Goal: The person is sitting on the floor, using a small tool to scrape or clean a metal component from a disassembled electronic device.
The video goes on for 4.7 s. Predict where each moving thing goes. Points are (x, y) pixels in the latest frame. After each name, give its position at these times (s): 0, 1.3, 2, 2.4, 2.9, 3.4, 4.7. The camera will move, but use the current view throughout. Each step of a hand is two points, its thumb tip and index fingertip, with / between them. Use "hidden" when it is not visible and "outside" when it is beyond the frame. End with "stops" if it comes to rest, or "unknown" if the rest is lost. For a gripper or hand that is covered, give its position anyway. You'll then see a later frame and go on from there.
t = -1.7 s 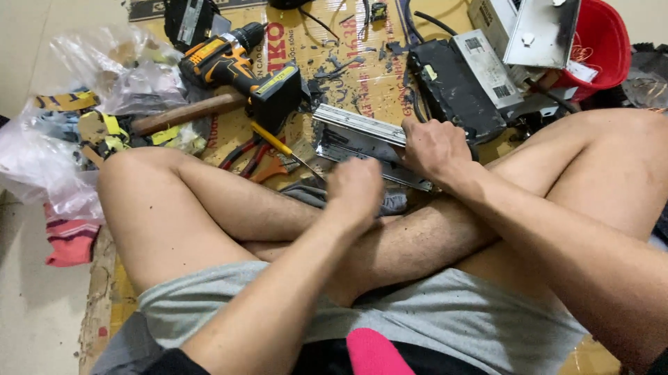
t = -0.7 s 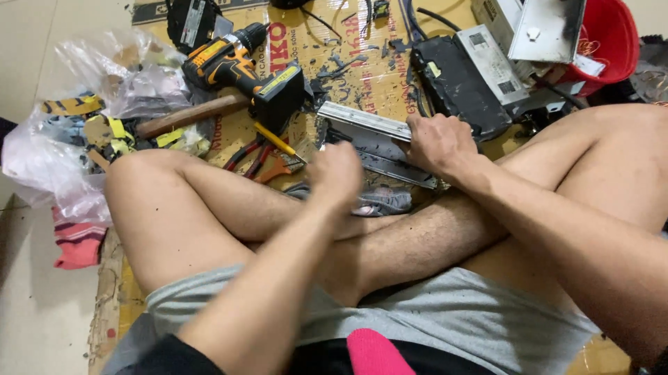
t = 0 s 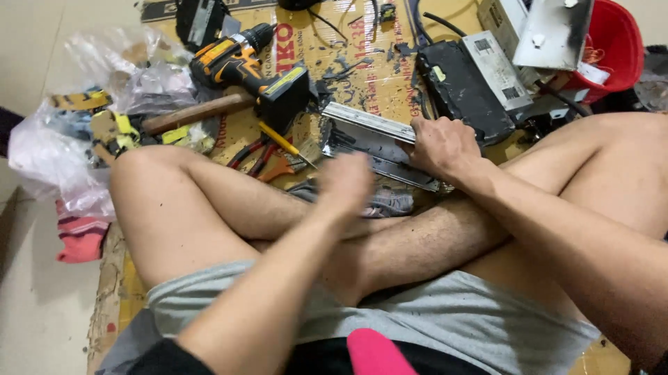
small screwdriver with pale handle: hidden (327, 149) (326, 149) (329, 153) (333, 156) (337, 160) (321, 168)
left hand: (362, 181)/(360, 184) (331, 179)/(331, 180) (335, 180)/(333, 187) (328, 173)/(325, 176) (351, 181)/(343, 179) (335, 165)/(339, 162) (327, 186)/(323, 174)
right hand: (403, 147)/(418, 136) (406, 148)/(419, 138) (414, 160)/(419, 148) (417, 159)/(419, 149) (417, 155)/(418, 148) (416, 160)/(418, 148) (413, 152)/(424, 136)

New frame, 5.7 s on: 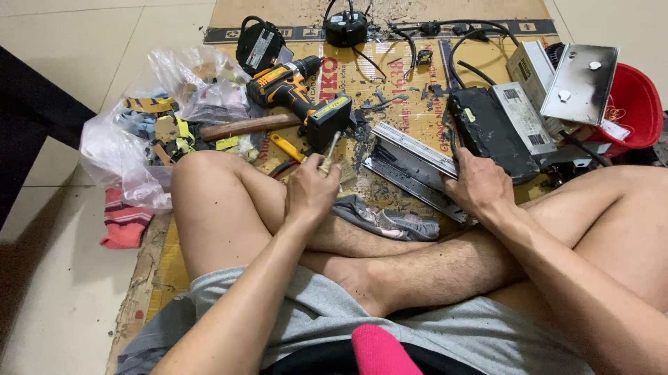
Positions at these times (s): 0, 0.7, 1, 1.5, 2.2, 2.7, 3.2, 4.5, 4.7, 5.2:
silver U-shaped metal casing: (416, 169) (404, 156) (408, 171) (409, 171) (419, 176) (409, 148) (414, 155) (407, 155) (409, 156) (412, 162)
small screwdriver with pale handle: (329, 157) (355, 187) (353, 189) (356, 187) (331, 157) (340, 176) hidden hidden hidden (395, 206)
left hand: (339, 167)/(334, 167) (354, 202)/(352, 190) (357, 194)/(349, 193) (358, 195)/(351, 195) (333, 161)/(331, 158) (343, 178)/(340, 174) (386, 182)/(384, 177) (415, 208)/(423, 206) (387, 180)/(392, 181) (397, 218)/(399, 208)
right hand: (447, 183)/(453, 165) (455, 172)/(452, 155) (452, 182)/(454, 167) (440, 168)/(447, 159) (392, 183)/(389, 192) (442, 176)/(444, 148) (450, 183)/(447, 146) (445, 184)/(440, 146) (447, 183)/(443, 147) (430, 176)/(445, 174)

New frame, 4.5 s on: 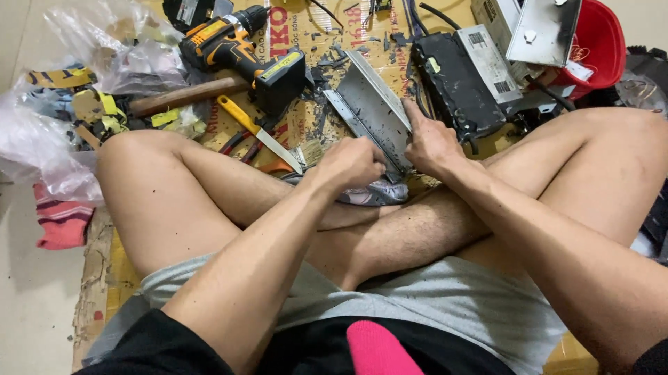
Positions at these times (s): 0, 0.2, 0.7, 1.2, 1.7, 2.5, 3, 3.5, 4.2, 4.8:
silver U-shaped metal casing: (371, 115) (373, 115) (377, 121) (364, 123) (363, 123) (364, 118) (342, 138) (344, 135) (334, 141) (335, 144)
small screwdriver with pale handle: hidden hidden (360, 172) (362, 187) (367, 184) (356, 190) (355, 192) (366, 180) (385, 174) hidden
left hand: (382, 171)/(391, 168) (350, 144)/(356, 144) (363, 184)/(364, 173) (369, 208)/(364, 197) (360, 199)/(361, 199) (361, 203)/(355, 195) (358, 194)/(356, 191) (372, 192)/(371, 186) (380, 191)/(376, 188) (390, 176)/(389, 177)
right hand: (412, 143)/(405, 102) (413, 142)/(407, 103) (396, 136)/(412, 132) (386, 145)/(397, 137) (384, 146)/(390, 143) (413, 128)/(412, 131) (389, 139)/(396, 121) (386, 179)/(408, 122) (385, 198)/(403, 153) (397, 184)/(401, 149)

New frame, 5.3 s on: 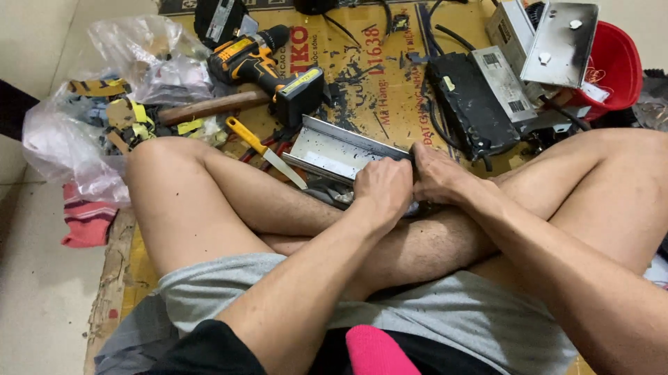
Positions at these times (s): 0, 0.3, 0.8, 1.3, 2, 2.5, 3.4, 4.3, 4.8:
silver U-shaped metal casing: (349, 154) (359, 133) (384, 123) (377, 127) (377, 126) (376, 120) (373, 121) (372, 124) (372, 118)
left hand: (399, 183)/(397, 186) (402, 161)/(394, 170) (395, 194)/(394, 183) (376, 208)/(367, 209) (376, 204)/(377, 203) (384, 180)/(384, 180) (383, 192)/(383, 184) (378, 188)/(379, 185) (378, 186)/(380, 183)
right hand: (412, 194)/(418, 164) (405, 178)/(427, 161) (384, 177)/(404, 174) (385, 160)/(395, 155) (386, 156)/(394, 146) (386, 157)/(391, 145) (388, 157)/(392, 144) (388, 158)/(393, 148) (385, 153)/(388, 145)

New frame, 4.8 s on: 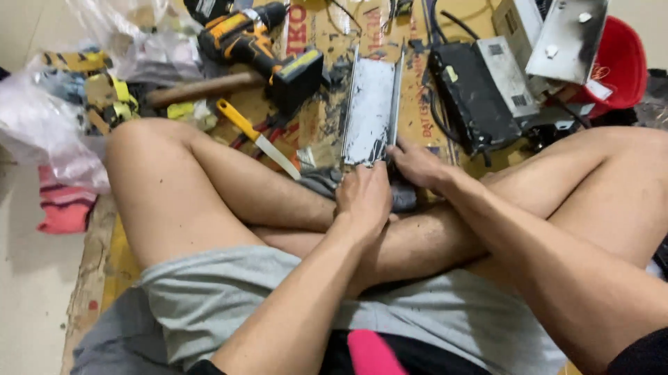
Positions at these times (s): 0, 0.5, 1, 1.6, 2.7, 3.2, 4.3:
small screwdriver with pale handle: hidden hidden hidden hidden (360, 162) (367, 166) (377, 162)
left hand: (376, 180)/(378, 176) (375, 177)/(378, 175) (375, 182)/(375, 174) (379, 188)/(380, 182) (361, 170)/(363, 160) (369, 178)/(368, 171) (370, 183)/(373, 184)
right hand: (383, 145)/(386, 137) (384, 146)/(390, 135) (384, 147)/(389, 134) (385, 148)/(388, 137) (381, 153)/(393, 141) (376, 169)/(394, 130) (398, 172)/(396, 132)

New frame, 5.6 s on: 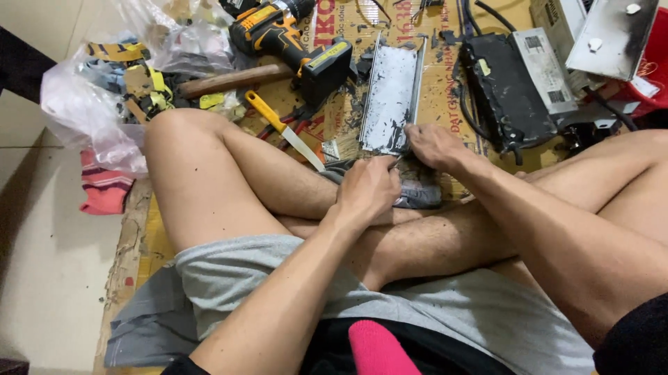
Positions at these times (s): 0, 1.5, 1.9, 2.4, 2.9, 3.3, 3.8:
silver U-shaped metal casing: (391, 98) (416, 111) (413, 111) (416, 108) stops
small screwdriver with pale handle: (397, 160) (378, 154) (376, 147) (376, 148) (379, 150) (386, 159) (387, 158)
left hand: (397, 175)/(399, 180) (378, 156)/(384, 156) (381, 151)/(383, 157) (376, 153)/(378, 156) (383, 155)/(380, 157) (392, 168)/(387, 169) (396, 169)/(391, 171)
right hand: (404, 129)/(410, 147) (408, 155)/(431, 163) (415, 163)/(407, 158) (416, 158)/(411, 160) (421, 161)/(414, 158) (420, 159)/(415, 155) (424, 162)/(422, 158)

